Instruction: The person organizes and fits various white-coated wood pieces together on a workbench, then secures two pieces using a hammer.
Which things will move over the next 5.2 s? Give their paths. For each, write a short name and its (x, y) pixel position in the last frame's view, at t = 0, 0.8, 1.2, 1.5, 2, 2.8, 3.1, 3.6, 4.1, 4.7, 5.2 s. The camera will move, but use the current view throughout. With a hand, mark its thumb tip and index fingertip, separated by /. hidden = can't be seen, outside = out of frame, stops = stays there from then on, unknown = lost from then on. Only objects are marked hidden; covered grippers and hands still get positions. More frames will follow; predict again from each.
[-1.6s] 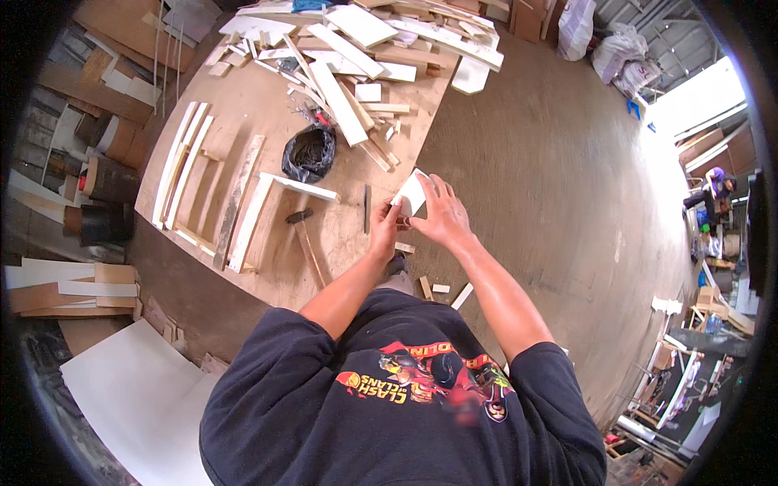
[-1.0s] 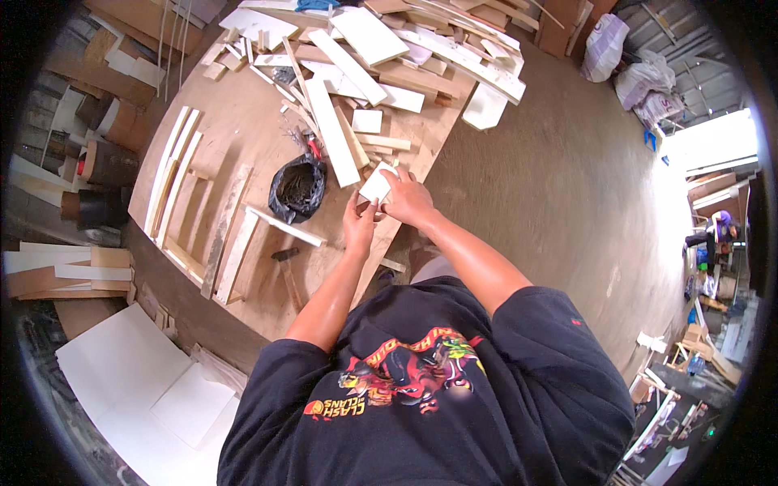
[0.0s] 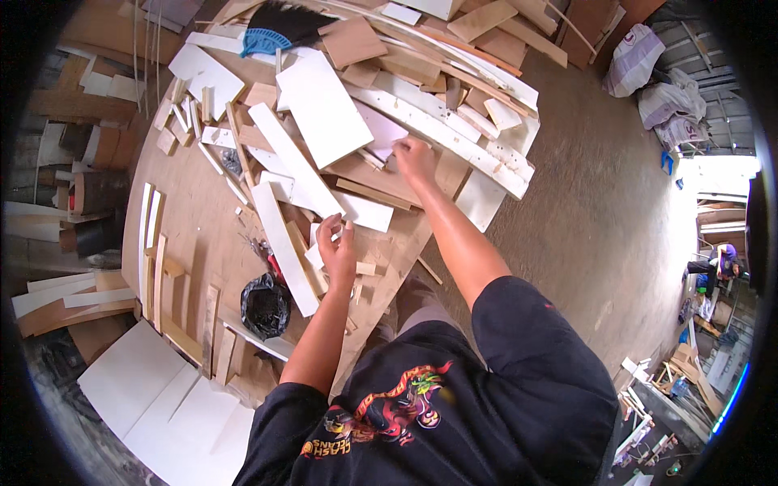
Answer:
short white-coated block: (317, 254) (317, 254) (317, 254) (317, 254) (336, 236) (300, 318) (299, 323) (308, 318) (319, 305) (309, 305) (283, 350)
longer white-coated block: (478, 122) (478, 122) (484, 116) (461, 137) (313, 242) (274, 311) (274, 312) (283, 304) (296, 291) (287, 291) (264, 337)
left hand: (349, 225)/(339, 216) (387, 158)/(383, 155) (398, 162)/(393, 158) (426, 157)/(422, 150) (307, 250)/(304, 245) (268, 311)/(276, 295) (267, 312)/(276, 295) (280, 304)/(290, 292) (293, 292)/(304, 279) (308, 298)/(305, 280) (282, 339)/(278, 318)
right hand: (396, 144)/(402, 141) (419, 130)/(425, 117) (480, 116)/(487, 114) (467, 120)/(450, 122) (356, 237)/(348, 226) (304, 330)/(304, 302) (307, 332)/(304, 302) (319, 324)/(313, 294) (329, 312)/(324, 282) (327, 314)/(320, 279) (302, 353)/(294, 320)

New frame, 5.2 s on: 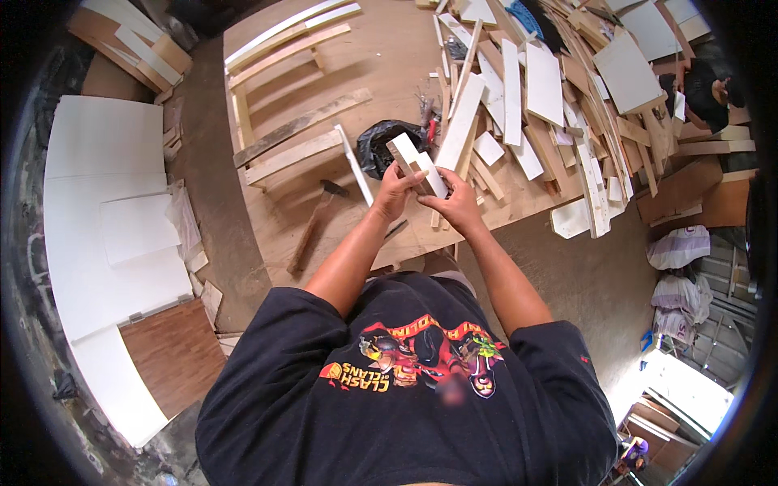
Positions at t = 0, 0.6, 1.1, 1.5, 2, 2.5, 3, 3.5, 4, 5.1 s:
short white-coated block: (430, 176) (381, 217) (408, 252) (396, 258) (386, 245) (418, 207) (431, 213) (431, 213) hidden hidden
longer white-coated block: (406, 157) (366, 185) (385, 222) (364, 239) (357, 237) (397, 232) (412, 213) (433, 189) (470, 144) (474, 139)
long white plank: (461, 123) (461, 123) (461, 123) (461, 123) (461, 123) (461, 123) (471, 122) (489, 132) stops
narrow white plank: (512, 92) (512, 92) (512, 92) (512, 92) (512, 92) (512, 92) (512, 92) (512, 92) (520, 75) (546, 93)
long brown plank: (546, 151) (546, 151) (546, 151) (546, 151) (546, 151) (546, 151) (546, 151) (546, 151) (546, 151) (524, 94)
left hand: (420, 173)/(419, 159) (380, 202)/(380, 185) (400, 236)/(398, 221) (370, 244)/(376, 237) (361, 237)/(359, 226) (400, 230)/(401, 225) (416, 208)/(412, 206) (437, 185)/(433, 181) (475, 140)/(468, 138) (478, 133)/(471, 133)
right hand: (422, 200)/(434, 171) (382, 227)/(393, 198) (402, 258)/(412, 233) (392, 262)/(407, 241) (380, 248)/(403, 235) (418, 208)/(441, 200) (460, 179)/(483, 168) (484, 183)/(501, 170) (506, 121)/(520, 108) (522, 122)/(536, 118)

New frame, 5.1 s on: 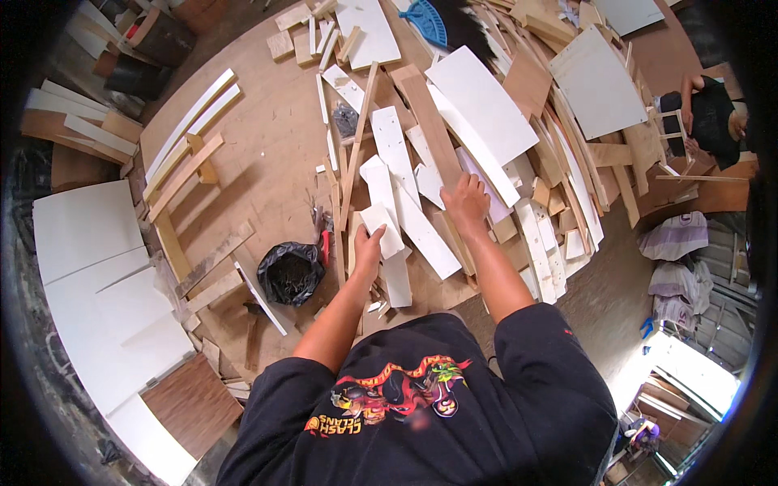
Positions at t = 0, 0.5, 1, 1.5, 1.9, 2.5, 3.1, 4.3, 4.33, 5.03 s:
longer white-coated block: (382, 231) (383, 229) (382, 228) (384, 226) (390, 208) (404, 187) (416, 182) (402, 297) (402, 299) (436, 278)
narrow white plank: (474, 143) (468, 140) (475, 133) (484, 125) (484, 125) (458, 120) (461, 147) hidden hidden hidden
wide white board with bare wood back: (484, 106) (484, 106) (484, 106) (484, 106) (484, 106) (484, 106) (476, 106) (436, 140) stops
small white square tile: hidden hidden (440, 109) (448, 108) (446, 133) (440, 137) (440, 137) hidden hidden hidden
long brown plank: (440, 158) (434, 191) (434, 191) (434, 191) (434, 191) (434, 191) (434, 191) hidden hidden hidden
left hand: (384, 225)/(380, 221) (384, 223)/(379, 219) (385, 222)/(381, 218) (391, 224)/(377, 218) (405, 206)/(381, 201) (421, 192)/(386, 179) (429, 194)/(399, 171) (423, 267)/(412, 251) (424, 268)/(412, 253) (463, 243)/(454, 228)
right hand: (443, 192)/(462, 182) (457, 133)/(461, 108) (477, 120)/(479, 99) (447, 122)/(444, 107) (451, 156)/(452, 143) (474, 157)/(479, 146) (509, 140)/(521, 135) (443, 236)/(449, 216) (446, 239)/(452, 219) (486, 225)/(497, 207)

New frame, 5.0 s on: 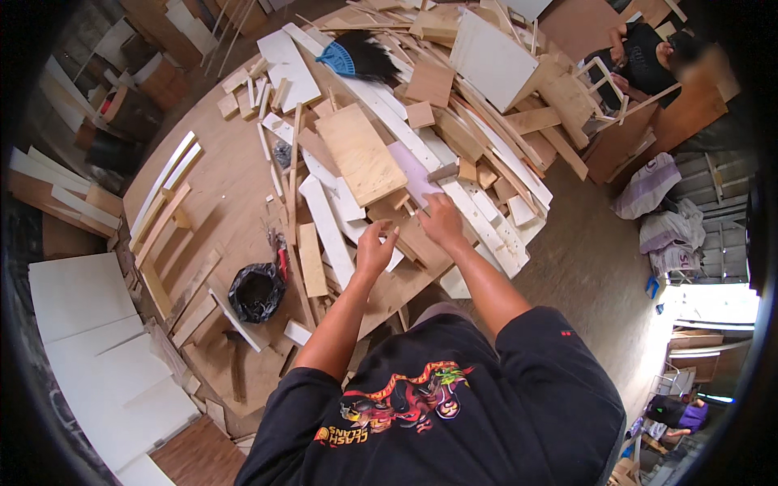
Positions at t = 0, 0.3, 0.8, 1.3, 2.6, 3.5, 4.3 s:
longer white-coated block: (380, 269) (390, 256) hidden hidden hidden hidden hidden
reddish square plywood piece: (430, 83) (430, 83) (396, 118) (393, 126) stops
left hand: (397, 232)/(388, 223) (399, 185)/(393, 178) (392, 138)/(379, 124) (393, 151)/(383, 139) (399, 153)/(384, 140) (395, 156)/(381, 141) (247, 338)/(248, 322)
right hand: (419, 214)/(426, 196) (434, 121)/(445, 115) (414, 128)/(409, 122) (424, 116)/(427, 109) (448, 93)/(445, 90) (416, 102)/(419, 90) (281, 334)/(266, 312)

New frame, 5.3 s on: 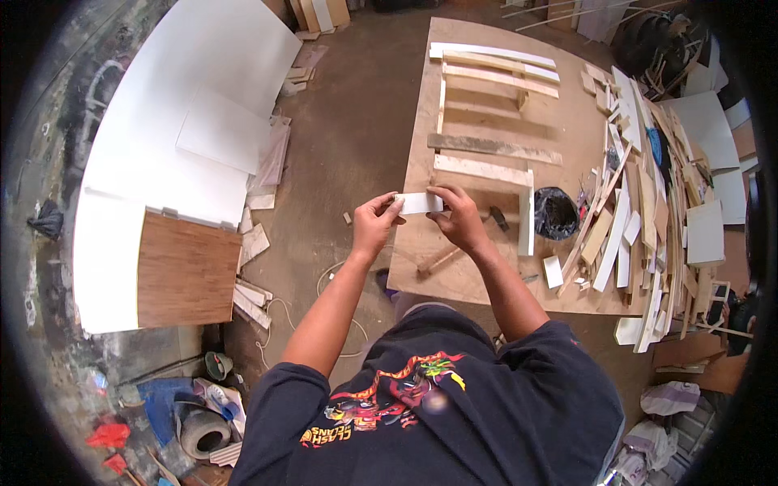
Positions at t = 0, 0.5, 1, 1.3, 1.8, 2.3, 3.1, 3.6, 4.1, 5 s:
small white rectangular piece: (418, 203) (421, 146) (398, 133) (430, 96) (455, 75) (457, 76) (462, 99) (441, 129) (367, 203) (434, 208)
left hand: (400, 200)/(398, 195) (400, 140)/(406, 141) (380, 130)/(385, 135) (415, 93)/(417, 98) (443, 76)/(440, 82) (445, 77)/(442, 82) (446, 100)/(448, 105) (420, 135)/(425, 138) (356, 202)/(361, 204) (434, 230)/(429, 234)
right hand: (431, 216)/(431, 189) (440, 148)/(447, 141) (404, 139)/(417, 133) (439, 99)/(451, 100) (462, 78)/(471, 80) (463, 81)/(473, 82) (465, 103)/(481, 108) (433, 132)/(452, 143) (357, 198)/(375, 216) (432, 242)/(440, 252)

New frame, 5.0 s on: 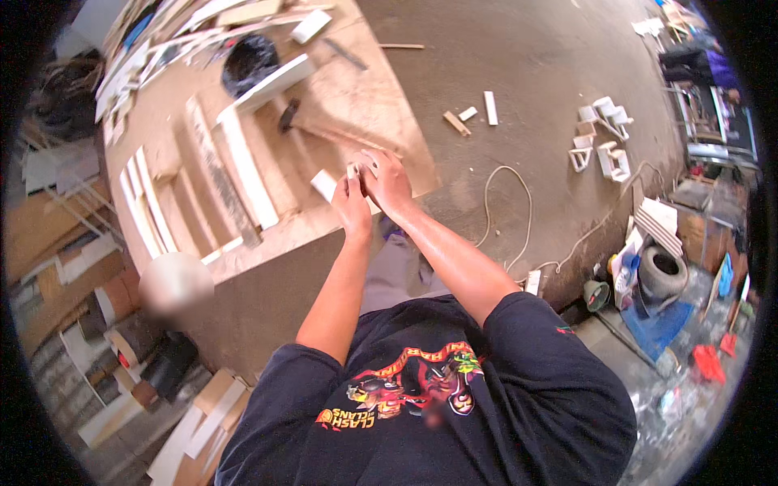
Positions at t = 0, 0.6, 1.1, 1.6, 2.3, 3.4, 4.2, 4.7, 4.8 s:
tan wood block: (457, 123) (457, 123) (457, 123) (444, 133) (379, 102) (449, 111) (390, 154) (322, 168) hidden
tiny white block: (468, 113) (468, 113) (468, 113) (474, 115) hidden (465, 93) (425, 117) hidden hidden
flat white slat: (491, 108) (491, 108) (491, 108) (491, 108) (467, 103) (456, 79) (399, 98) (338, 139) (322, 134)
wood batten with white face: hidden (382, 89) (382, 89) (382, 89) (379, 86) (452, 76) (393, 106) (335, 154) (319, 159)
left hand: (351, 172)/(360, 174) (494, 113)/(486, 117) (468, 119)/(457, 122) (448, 127)/(435, 132) (386, 105)/(372, 99) (455, 101)/(454, 104) (410, 156)/(397, 161) (340, 167)/(309, 172) (325, 166)/(301, 161)
right hand: (366, 166)/(371, 150) (486, 123)/(490, 116) (474, 120)/(478, 110) (464, 119)/(468, 114) (466, 118)/(474, 115) (456, 98)/(457, 96) (408, 139)/(410, 121) (349, 165)/(361, 144) (333, 161)/(350, 143)

